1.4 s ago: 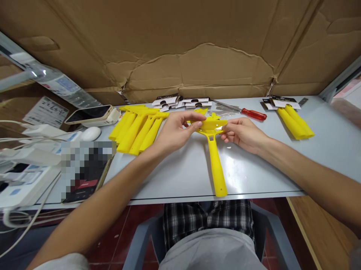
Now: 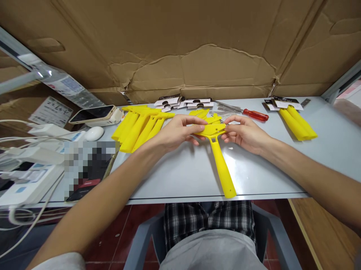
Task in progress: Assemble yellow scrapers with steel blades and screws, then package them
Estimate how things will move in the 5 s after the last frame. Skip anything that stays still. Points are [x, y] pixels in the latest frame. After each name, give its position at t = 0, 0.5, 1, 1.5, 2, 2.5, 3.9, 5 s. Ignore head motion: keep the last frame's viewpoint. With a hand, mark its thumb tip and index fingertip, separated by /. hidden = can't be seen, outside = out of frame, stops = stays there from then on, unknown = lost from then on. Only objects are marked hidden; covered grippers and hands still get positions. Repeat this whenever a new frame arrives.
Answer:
yellow scraper handle: [220, 160] [220, 160] [220, 161] [210, 150] [195, 151] [190, 154] [183, 153] [182, 154]
steel scraper blade: hidden hidden [209, 128] [215, 114] [210, 117] stops
yellow blade clamp plate: [212, 129] [213, 131] [211, 133] [213, 119] [208, 122] [207, 122] stops
left hand: [208, 129]/[208, 126] [214, 134]/[209, 130] [210, 132]/[205, 122] [212, 122]/[213, 128] [209, 122]/[210, 130] [213, 126]/[208, 135] [205, 126]/[202, 135] [205, 127]/[202, 136]
right hand: [223, 129]/[224, 123] [223, 129]/[224, 124] [221, 128]/[223, 123] [225, 121]/[229, 118] [218, 132]/[225, 127] [215, 133]/[224, 129] [233, 126]/[230, 125] [232, 131]/[228, 131]

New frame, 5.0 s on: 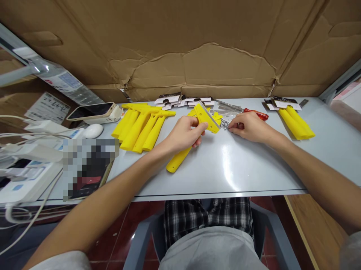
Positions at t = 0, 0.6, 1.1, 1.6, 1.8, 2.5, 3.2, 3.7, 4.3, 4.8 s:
yellow scraper handle: [184, 152] [185, 152] [184, 153] [184, 153] [185, 155] [195, 156] [195, 157] [192, 156] [191, 153] [208, 127]
steel scraper blade: [210, 115] [210, 115] [209, 116] [212, 118] [213, 117] [211, 117] [214, 118] [212, 118] [216, 119] [218, 117]
yellow blade clamp plate: [206, 119] [206, 120] [206, 120] [209, 122] [210, 122] [209, 122] [212, 124] [211, 124] [213, 123] [215, 120]
small steel screw: hidden hidden hidden [223, 124] [220, 128] [217, 130] [218, 131] [217, 131] [217, 130] hidden
left hand: [207, 125]/[203, 135] [207, 126]/[204, 135] [205, 126]/[203, 134] [209, 128]/[205, 137] [211, 129]/[208, 138] [213, 129]/[213, 136] [215, 130]/[213, 138] [212, 128]/[212, 136] [214, 127]/[207, 130] [206, 136]/[218, 125]
right hand: [232, 130]/[229, 130] [231, 132]/[229, 131] [230, 131]/[230, 132] [224, 126]/[224, 127] [220, 129]/[219, 131] [219, 131]/[218, 131] [217, 132]/[220, 124] [219, 131]/[219, 124] [216, 131]/[219, 133] [221, 129]/[222, 130]

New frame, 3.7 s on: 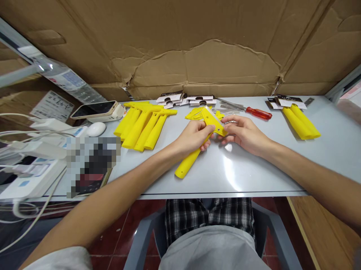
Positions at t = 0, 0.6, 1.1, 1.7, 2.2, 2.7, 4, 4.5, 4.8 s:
yellow scraper handle: [193, 155] [192, 152] [210, 126] [216, 126] [202, 142] [199, 142] [200, 143] [202, 148] [204, 150]
steel scraper blade: [214, 117] [218, 118] [220, 116] [222, 116] [225, 116] [222, 114] [224, 116] [227, 119] [222, 115]
yellow blade clamp plate: [213, 123] [215, 122] [217, 119] [219, 119] [223, 120] [219, 119] [221, 120] stops
small steel screw: hidden hidden hidden hidden hidden hidden [236, 122] [234, 112] [228, 120]
left hand: [214, 127]/[213, 135] [216, 126]/[208, 129] [208, 135]/[220, 124] [211, 133]/[219, 127] [221, 128]/[210, 122] [218, 126]/[207, 119] [220, 127]/[210, 121] [223, 130]/[213, 125] [225, 129]/[214, 125]
right hand: [221, 130]/[221, 123] [218, 130]/[221, 132] [222, 128]/[224, 129] [225, 117]/[221, 125] [238, 114]/[235, 117] [239, 125]/[231, 123] [239, 124]/[236, 122] [236, 112]/[233, 111] [228, 122]/[227, 119]

